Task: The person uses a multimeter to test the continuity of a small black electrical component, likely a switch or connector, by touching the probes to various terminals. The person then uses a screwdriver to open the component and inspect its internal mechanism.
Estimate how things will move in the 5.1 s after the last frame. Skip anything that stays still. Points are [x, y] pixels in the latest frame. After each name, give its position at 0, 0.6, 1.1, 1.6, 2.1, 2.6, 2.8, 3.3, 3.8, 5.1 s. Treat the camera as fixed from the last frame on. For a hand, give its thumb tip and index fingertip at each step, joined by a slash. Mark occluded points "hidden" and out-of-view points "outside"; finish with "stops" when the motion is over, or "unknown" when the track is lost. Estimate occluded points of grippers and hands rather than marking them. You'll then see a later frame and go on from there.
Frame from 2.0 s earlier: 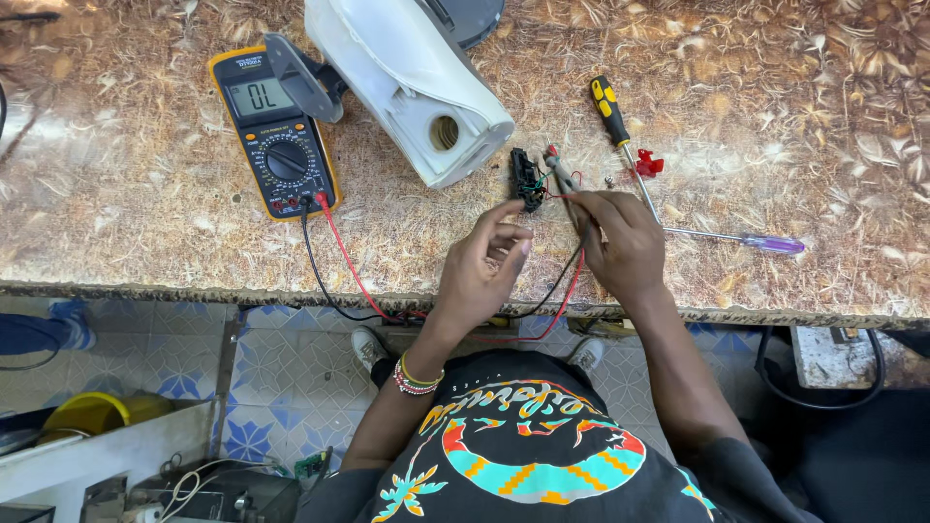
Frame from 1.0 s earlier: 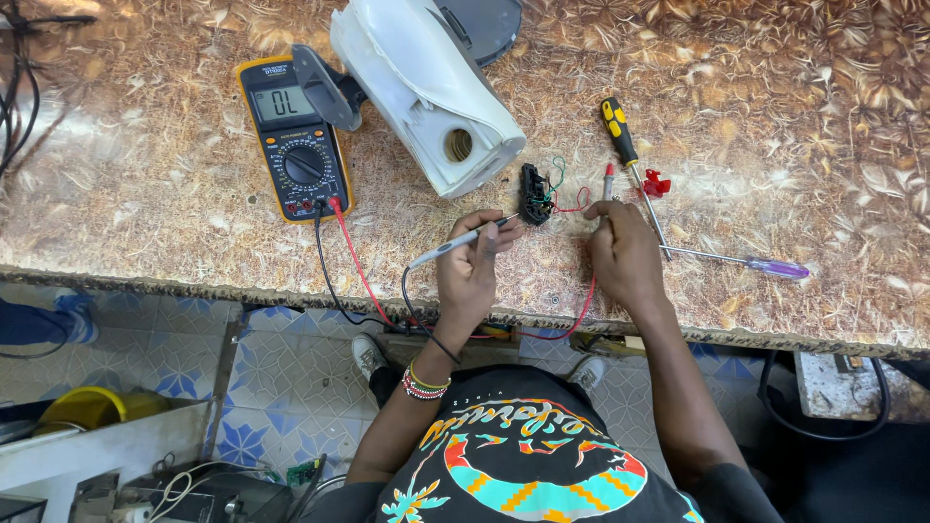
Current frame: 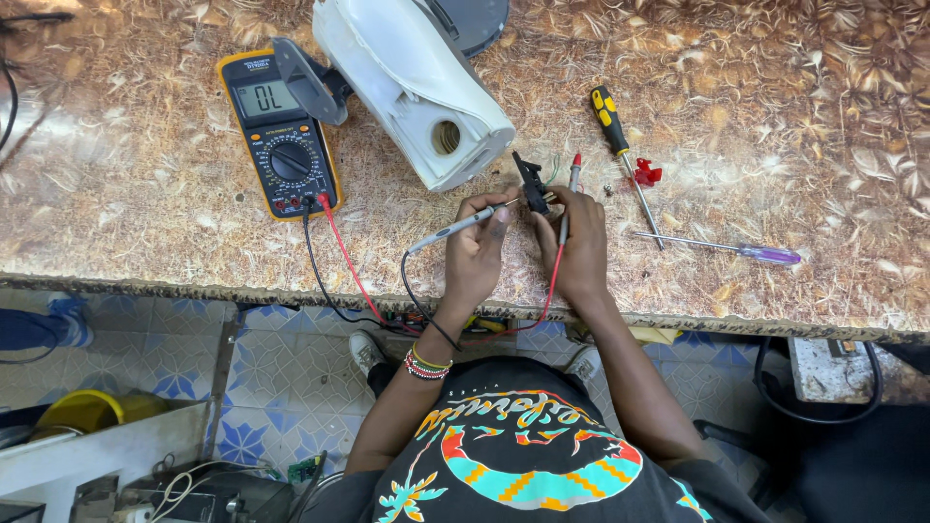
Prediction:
black switch component with wires: [532, 185] [540, 192] [541, 195] [540, 196] [537, 201] [529, 203] [519, 202] [531, 197] [515, 204] [502, 205]
grey multimeter probe with black lead: [456, 227] [465, 252] [464, 257] [468, 251] [456, 248] [453, 249] [446, 247] [450, 251] [446, 246] [436, 243]
grey and red multimeter probe with red lead: [570, 196] [582, 237] [585, 242] [580, 217] [584, 217] [573, 221] [563, 220] [575, 220] [559, 222] [574, 284]
left hand: [505, 212]/[507, 199] [526, 230]/[524, 215] [533, 238]/[527, 221] [530, 228]/[522, 212] [519, 228]/[512, 215] [514, 227]/[512, 212] [513, 224]/[515, 214] [512, 229]/[510, 217] [508, 225]/[506, 214] [491, 228]/[487, 225]
right hand: [534, 215]/[549, 187] [561, 226]/[550, 212] [563, 234]/[553, 216] [543, 240]/[564, 208] [534, 241]/[556, 215] [527, 243]/[551, 215] [526, 244]/[542, 216] [536, 235]/[557, 209] [524, 241]/[539, 212] [531, 250]/[543, 233]

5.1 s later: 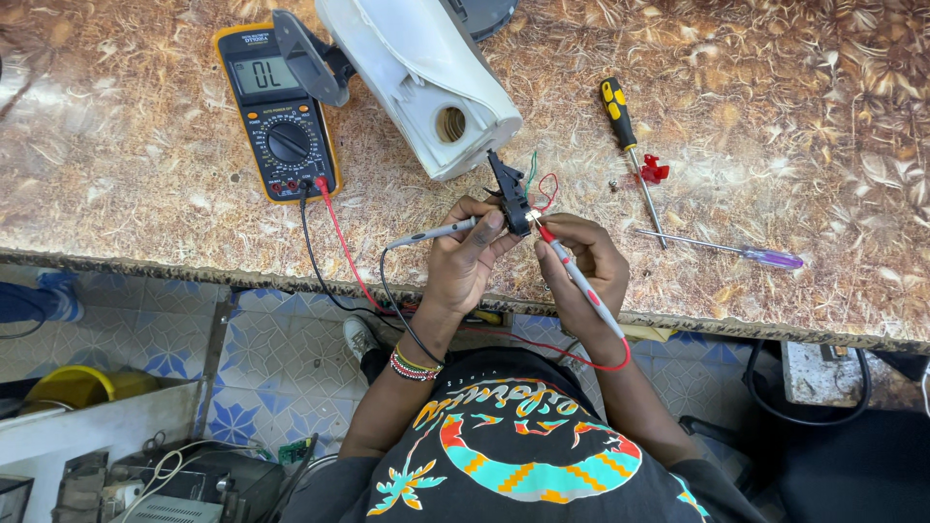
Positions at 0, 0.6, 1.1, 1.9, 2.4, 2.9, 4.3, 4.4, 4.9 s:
black switch component with wires: [510, 195] [511, 195] [514, 196] [511, 192] [527, 199] [560, 192] [569, 202] [563, 203] [553, 211]
grey multimeter probe with black lead: [439, 231] [440, 233] [441, 235] [440, 247] [460, 254] [448, 256] [446, 277] [457, 273] [461, 283]
grey and red multimeter probe with red lead: [580, 279] [578, 279] [577, 280] [586, 280] [571, 268] [601, 256] [620, 258] [622, 259] [612, 261]
left hand: [497, 217]/[492, 214] [500, 217]/[495, 215] [502, 220]/[497, 217] [504, 223]/[497, 221] [518, 226]/[515, 216] [500, 215]/[512, 199] [508, 223]/[487, 228] [529, 233]/[502, 226] [523, 229]/[507, 235]
right hand: [538, 243]/[550, 225] [536, 242]/[548, 227] [538, 243]/[550, 227] [549, 236]/[559, 204] [524, 242]/[546, 203] [555, 229]/[567, 199] [579, 227]/[565, 201] [587, 223]/[563, 202] [573, 228]/[555, 211]

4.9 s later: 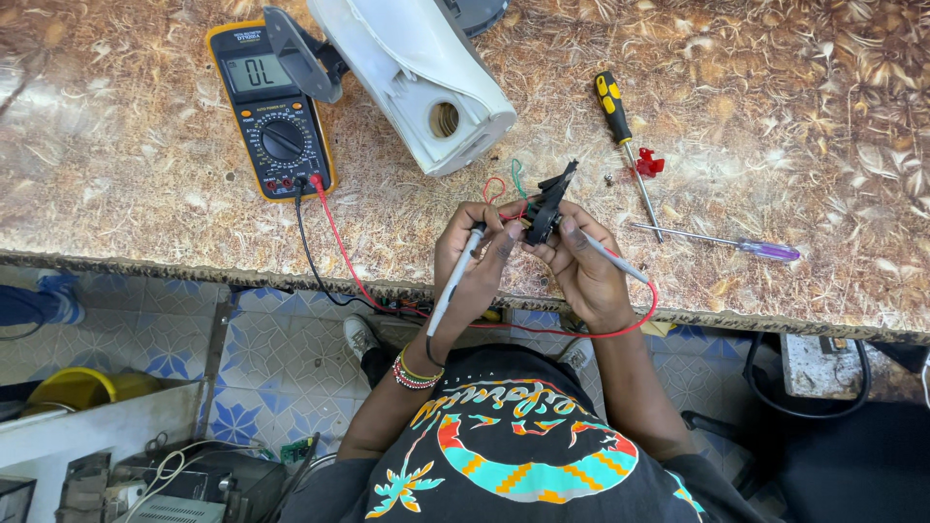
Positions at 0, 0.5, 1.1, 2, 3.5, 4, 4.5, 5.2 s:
black switch component with wires: [548, 205] [563, 195] [568, 194] [566, 194] [543, 186] [543, 183] [529, 176] [567, 228]
grey multimeter probe with black lead: [456, 278] [447, 285] [459, 248] [463, 245] [455, 235] [457, 233] [441, 232] [462, 274]
grey and red multimeter probe with red lead: [607, 254] [619, 251] [614, 248] [601, 251] [599, 242] [597, 238] [617, 263] [625, 247]
left hand: [517, 223]/[501, 229] [465, 233]/[478, 214] [517, 219]/[517, 202] [526, 211]/[524, 200] [511, 204]/[517, 202] [511, 202]/[516, 200] [498, 194]/[507, 193] [527, 245]/[520, 231]
right hand: [568, 222]/[550, 205] [581, 216]/[561, 200] [577, 213]/[566, 193] [566, 213]/[559, 197] [552, 208]/[562, 183] [546, 209]/[558, 178] [599, 210]/[589, 188] [562, 248]/[583, 205]

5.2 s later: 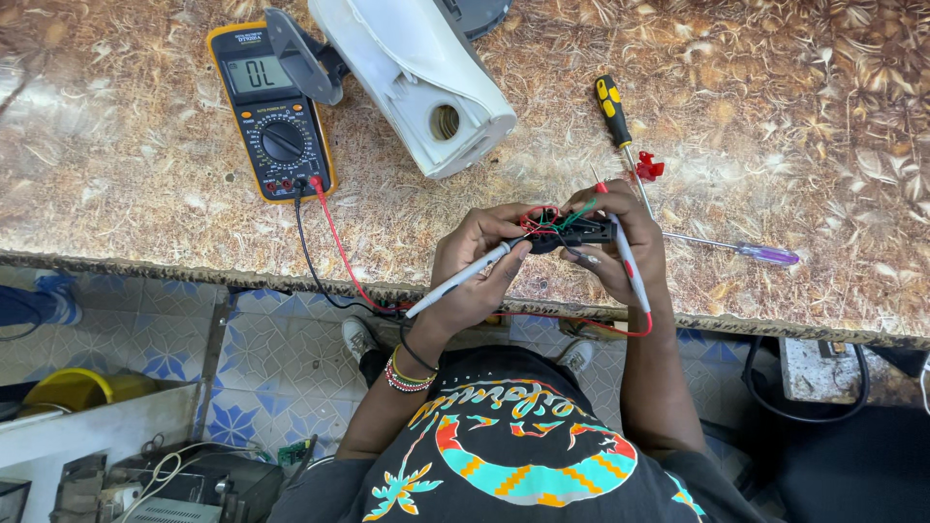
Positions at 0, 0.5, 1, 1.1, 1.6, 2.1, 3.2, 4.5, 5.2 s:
black switch component with wires: [567, 231] [565, 243] [550, 240] [547, 242] [552, 251] [550, 253] [518, 189] [522, 190] [541, 199]
grey multimeter probe with black lead: [462, 276] [456, 286] [437, 273] [436, 273] [436, 274] [434, 277] [438, 245] [441, 244] [458, 273]
grey and red multimeter probe with red lead: [625, 250] [625, 257] [629, 265] [627, 271] [611, 277] [608, 279] [581, 265] [578, 268] [610, 264]
left hand: [528, 247]/[521, 234] [525, 256]/[519, 242] [508, 252]/[501, 237] [505, 253]/[498, 238] [508, 259]/[501, 246] [506, 262]/[499, 249] [489, 215]/[499, 206] [490, 211]/[493, 207] [505, 227]/[496, 216]
right hand: [562, 251]/[583, 208] [564, 261]/[569, 219] [567, 255]/[579, 227] [567, 258]/[580, 236] [560, 256]/[566, 224] [560, 261]/[564, 233] [525, 235]/[535, 221] [529, 236]/[537, 224] [565, 233]/[565, 217]

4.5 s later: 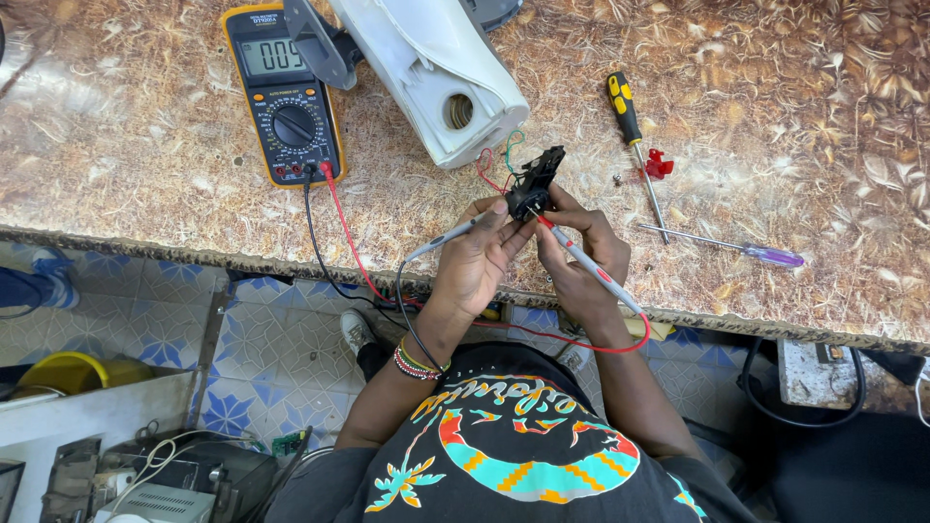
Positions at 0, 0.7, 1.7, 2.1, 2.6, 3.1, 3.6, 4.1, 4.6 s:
black switch component with wires: [533, 183] [554, 192] [572, 205] [556, 220] [537, 213] [540, 224] [529, 220] [515, 222] [521, 226]
grey multimeter probe with black lead: [449, 235] [467, 264] [473, 268] [482, 280] [451, 237] [463, 249] [452, 240] [439, 237] [448, 234]
grey and red multimeter probe with red lead: [587, 263] [619, 260] [639, 247] [636, 239] [584, 264] [589, 261] [590, 273] [608, 267] [606, 267]
left hand: [500, 204]/[502, 201] [516, 219]/[508, 208] [541, 246]/[534, 227] [553, 258]/[549, 245] [509, 221]/[507, 208] [527, 223]/[526, 210] [513, 216]/[511, 208] [496, 201]/[506, 196] [501, 205]/[508, 196]
right hand: [539, 229]/[548, 218] [575, 227]/[575, 212] [605, 208]/[551, 212] [586, 208]/[539, 228] [539, 245]/[565, 187] [541, 234]/[559, 197] [567, 224]/[559, 190] [551, 242]/[551, 220] [542, 240]/[548, 221]

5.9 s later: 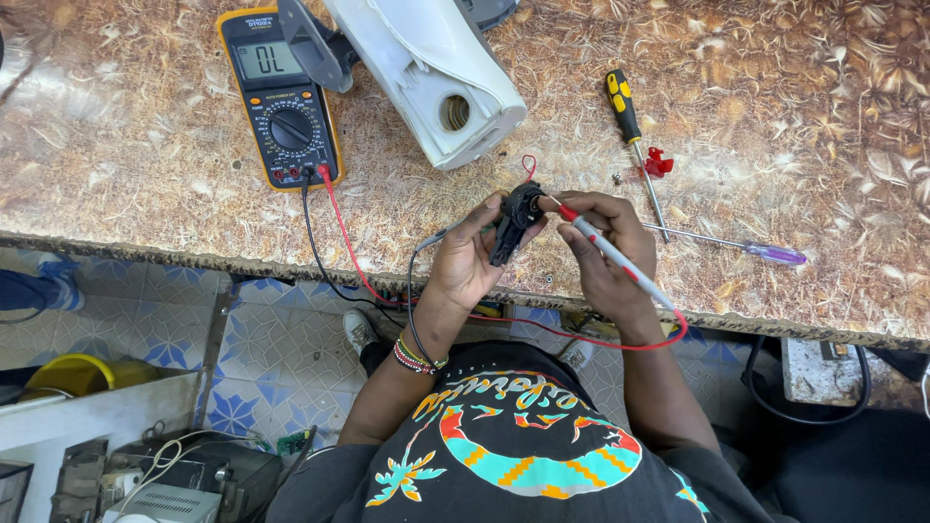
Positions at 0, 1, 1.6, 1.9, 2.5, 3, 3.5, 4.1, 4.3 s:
grey and red multimeter probe with red lead: [613, 254] [609, 245] [618, 246] [617, 246] [605, 251] [623, 238] [609, 254] [601, 242] [596, 242]
right hand: [558, 227]/[568, 202] [542, 227]/[549, 214] [537, 238]/[551, 227] [536, 238]/[549, 227] [529, 235]/[539, 224] [550, 222]/[559, 222] [552, 212]/[542, 182] [527, 227]/[534, 215] [525, 224]/[530, 215]

